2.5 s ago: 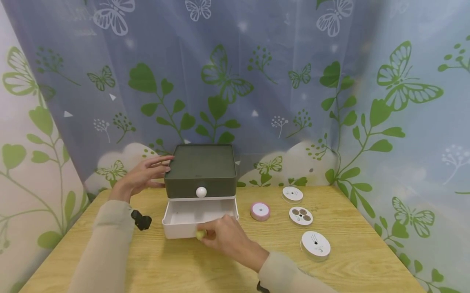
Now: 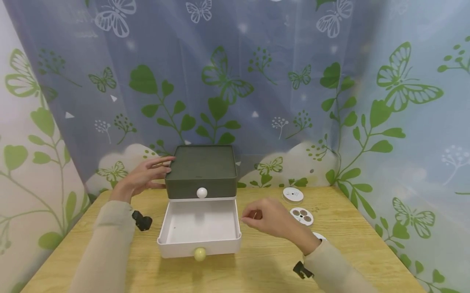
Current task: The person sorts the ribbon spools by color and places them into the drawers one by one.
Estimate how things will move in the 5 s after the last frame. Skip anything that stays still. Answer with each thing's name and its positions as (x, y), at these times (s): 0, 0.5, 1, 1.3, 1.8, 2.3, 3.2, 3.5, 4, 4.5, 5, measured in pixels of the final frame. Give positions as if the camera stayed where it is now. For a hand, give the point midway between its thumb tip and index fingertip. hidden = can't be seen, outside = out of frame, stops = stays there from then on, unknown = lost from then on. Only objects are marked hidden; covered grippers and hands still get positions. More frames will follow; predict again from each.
pink ribbon spool: (260, 212) (260, 213) (259, 212) (259, 212) (260, 213) (260, 210) (258, 200) (253, 203) (241, 207) (230, 210) (217, 212)
right hand: (242, 219) (255, 207) (256, 209) (255, 210) (255, 212) (256, 210) (254, 203) (250, 204) (237, 209) (228, 212) (217, 215)

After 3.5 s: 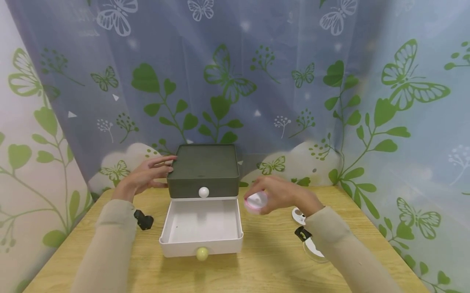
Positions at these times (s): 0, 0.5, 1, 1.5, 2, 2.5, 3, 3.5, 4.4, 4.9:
pink ribbon spool: (256, 203) (243, 207) (232, 209) (219, 212) (208, 218) (202, 220) (199, 224) (201, 224) (212, 226) (214, 226)
right hand: (252, 204) (239, 209) (230, 212) (219, 214) (208, 221) (202, 223) (199, 224) (202, 226) (212, 225) (213, 218)

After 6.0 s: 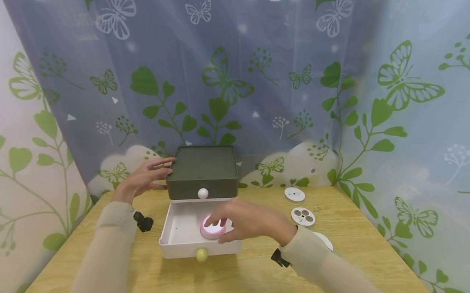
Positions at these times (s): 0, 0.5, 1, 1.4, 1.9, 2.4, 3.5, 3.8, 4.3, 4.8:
white drawer with yellow-green knob: (201, 230) (201, 230) (201, 230) (201, 230) (201, 229) (203, 225) (203, 216) (203, 214) (203, 212) (204, 209)
right hand: (215, 231) (211, 249) (211, 257) (206, 255) (206, 252) (207, 243) (205, 225) (205, 218) (205, 214) (205, 210)

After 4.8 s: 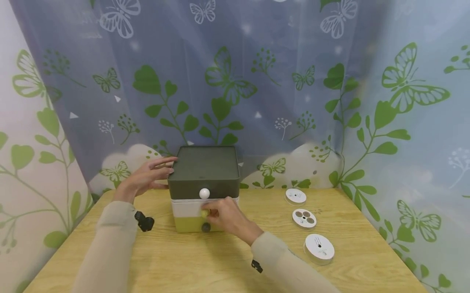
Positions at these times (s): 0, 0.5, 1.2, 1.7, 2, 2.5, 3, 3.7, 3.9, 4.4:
yellow-green drawer with dark knob: (205, 225) (205, 225) (205, 225) (205, 224) (205, 225) (205, 228) (205, 232) (204, 236) (204, 238) (204, 240)
right hand: (207, 210) (207, 209) (207, 222) (207, 223) (207, 224) (205, 230) (205, 236) (204, 245) (203, 247) (204, 252)

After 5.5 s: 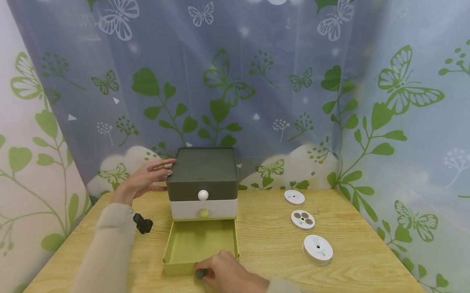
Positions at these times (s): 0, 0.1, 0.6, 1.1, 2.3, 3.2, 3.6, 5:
right hand: (199, 267) (199, 269) (198, 281) (196, 285) (232, 250) (297, 238) (312, 241) (309, 245)

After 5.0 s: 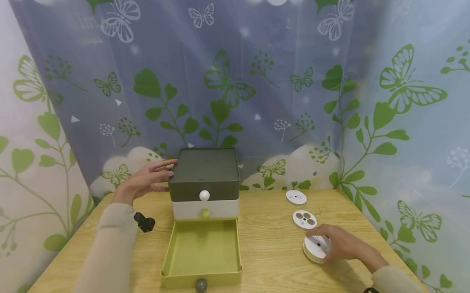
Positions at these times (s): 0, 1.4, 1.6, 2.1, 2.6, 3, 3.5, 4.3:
pale yellow ribbon spool: (317, 248) (272, 235) (266, 235) (247, 236) (226, 240) (209, 243) (196, 252) (188, 256)
right hand: (311, 245) (268, 232) (263, 233) (245, 234) (225, 239) (211, 242) (198, 250) (191, 254)

